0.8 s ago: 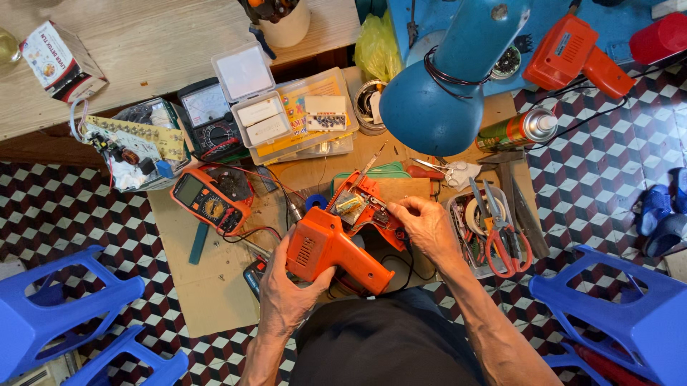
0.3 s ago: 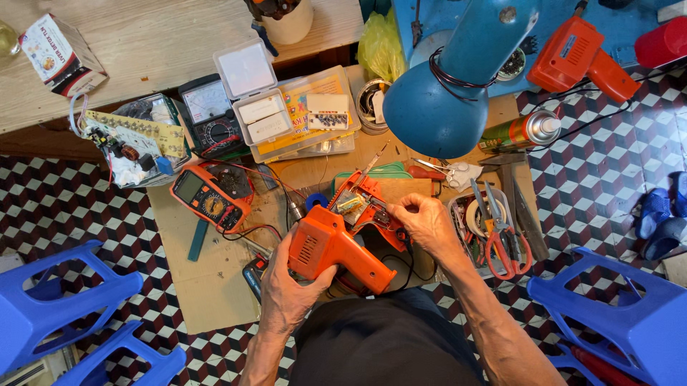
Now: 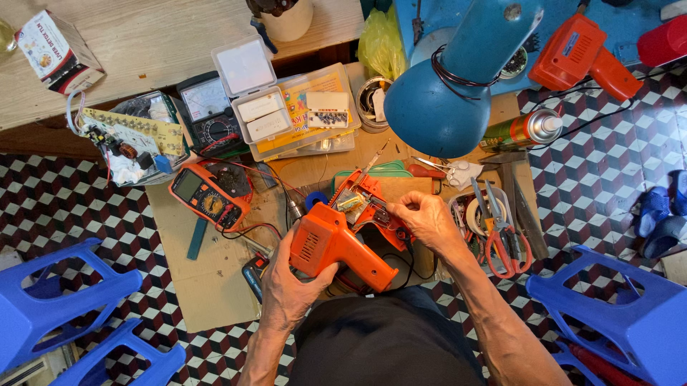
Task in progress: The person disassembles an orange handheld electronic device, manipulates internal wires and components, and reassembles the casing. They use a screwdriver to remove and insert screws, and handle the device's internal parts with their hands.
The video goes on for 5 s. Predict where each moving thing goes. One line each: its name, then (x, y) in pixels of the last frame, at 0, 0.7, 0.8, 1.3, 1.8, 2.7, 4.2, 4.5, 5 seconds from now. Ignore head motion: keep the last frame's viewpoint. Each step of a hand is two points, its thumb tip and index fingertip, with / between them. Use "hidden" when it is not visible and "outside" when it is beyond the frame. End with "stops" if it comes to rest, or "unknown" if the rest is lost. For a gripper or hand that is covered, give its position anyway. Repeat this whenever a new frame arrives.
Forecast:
orange soldering gun casing cover: (336, 243) (337, 242) (338, 241) (340, 241) (341, 239) (342, 238) (360, 220) (367, 209) (366, 209)
left hand: (335, 269)/(299, 225) (338, 268)/(301, 223) (338, 268)/(302, 222) (340, 268)/(305, 224) (340, 266)/(304, 221) (342, 265)/(307, 221) (356, 248)/(320, 201) (367, 232)/(330, 186) (366, 230)/(331, 186)
right hand: (390, 205)/(395, 216) (405, 202)/(398, 209) (399, 204)/(395, 212) (387, 206)/(386, 212) (389, 207)/(389, 212) (400, 204)/(394, 206) (425, 226)/(424, 217) (395, 257)/(414, 220) (394, 256)/(411, 220)

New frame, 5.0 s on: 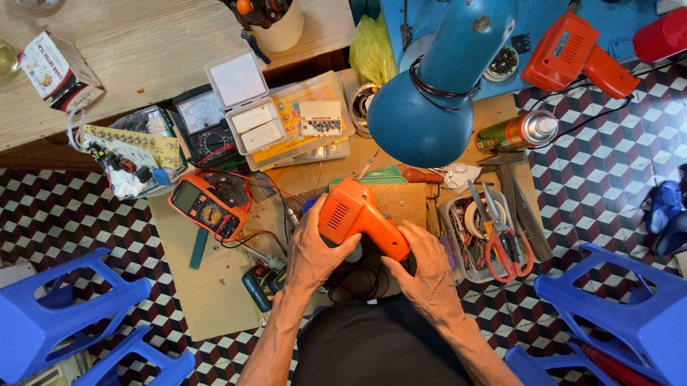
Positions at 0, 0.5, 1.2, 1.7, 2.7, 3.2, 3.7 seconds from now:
orange soldering gun body with internal wiring: hidden hidden hidden (353, 219) (344, 206) (342, 207) (351, 214)
left hand: (358, 238)/(322, 195) (362, 237)/(330, 192) (362, 238)/(330, 194) (334, 229)/(319, 208) (336, 222)/(323, 208) (333, 219)/(327, 207) (341, 225)/(327, 211)
right hand: (386, 264)/(402, 227) (388, 263)/(405, 226) (390, 260)/(404, 226) (388, 260)/(403, 225) (363, 198)/(368, 197) stops

